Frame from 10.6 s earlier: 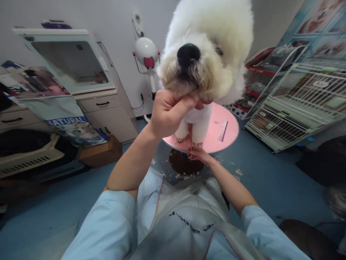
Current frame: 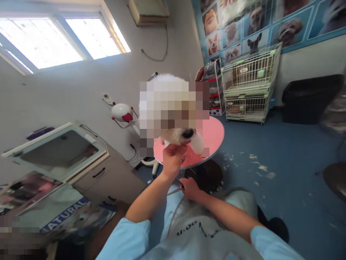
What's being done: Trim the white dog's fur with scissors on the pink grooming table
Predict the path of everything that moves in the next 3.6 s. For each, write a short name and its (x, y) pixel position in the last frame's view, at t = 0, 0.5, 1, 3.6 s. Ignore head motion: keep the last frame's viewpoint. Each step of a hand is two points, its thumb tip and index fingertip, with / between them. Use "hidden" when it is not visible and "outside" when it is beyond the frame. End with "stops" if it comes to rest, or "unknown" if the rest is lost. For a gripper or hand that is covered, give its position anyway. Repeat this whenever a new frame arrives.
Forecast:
metal grooming scissors: (177, 189) (186, 181) (184, 153) (169, 173)
fluffy white dog: (174, 119) (168, 112) (155, 127) (166, 123)
left hand: (187, 145)/(186, 144) (199, 130)/(198, 134) (167, 139)/(188, 137) (159, 131)/(158, 134)
right hand: (182, 186)/(181, 186) (186, 170)/(186, 173) (180, 157)/(182, 160) (161, 169)/(164, 170)

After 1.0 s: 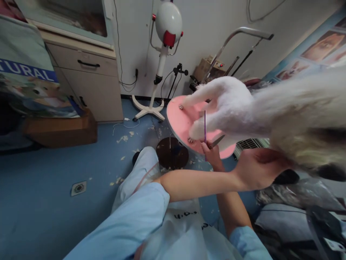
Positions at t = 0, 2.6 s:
metal grooming scissors: (207, 142) (175, 142)
fluffy white dog: (259, 116) (322, 145)
left hand: (299, 159)/(291, 166) (325, 153)/(290, 141)
right hand: (201, 142)/(198, 145) (172, 133)/(173, 136)

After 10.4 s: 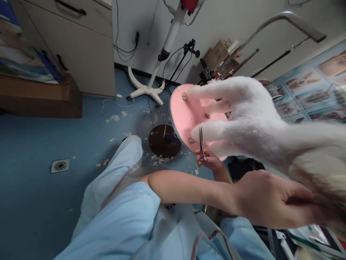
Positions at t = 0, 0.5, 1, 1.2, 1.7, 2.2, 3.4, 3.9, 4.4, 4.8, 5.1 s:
metal grooming scissors: hidden hidden hidden (216, 137) (212, 137) (206, 137) hidden hidden hidden (211, 130) (208, 130)
fluffy white dog: (270, 134) (272, 134) (273, 132) (274, 132) (274, 134) (274, 133) (271, 131) (270, 131) (276, 133) stops
left hand: (326, 220)/(322, 215) (334, 223)/(326, 205) (336, 229)/(325, 215) (337, 230)/(332, 215) (339, 233)/(330, 214) (340, 231)/(330, 215) (337, 234)/(326, 214) (331, 230)/(325, 212) (326, 232)/(325, 223) (332, 238)/(326, 233) (328, 237)/(323, 234)

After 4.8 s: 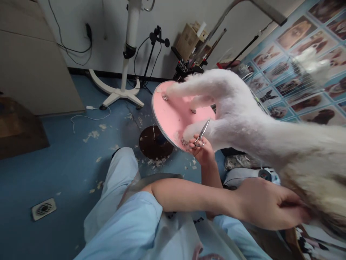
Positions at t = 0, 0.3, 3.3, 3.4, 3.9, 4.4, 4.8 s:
metal grooming scissors: (201, 134) (199, 135) hidden hidden hidden hidden (182, 131)
fluffy white dog: (262, 131) (261, 132) (257, 129) (257, 129) (255, 127) (323, 151) (330, 171)
left hand: (316, 222)/(309, 212) (314, 221)/(308, 214) (312, 211)/(310, 202) (312, 211)/(309, 201) (305, 206)/(299, 198) (301, 181)/(294, 185) (314, 175)/(307, 184)

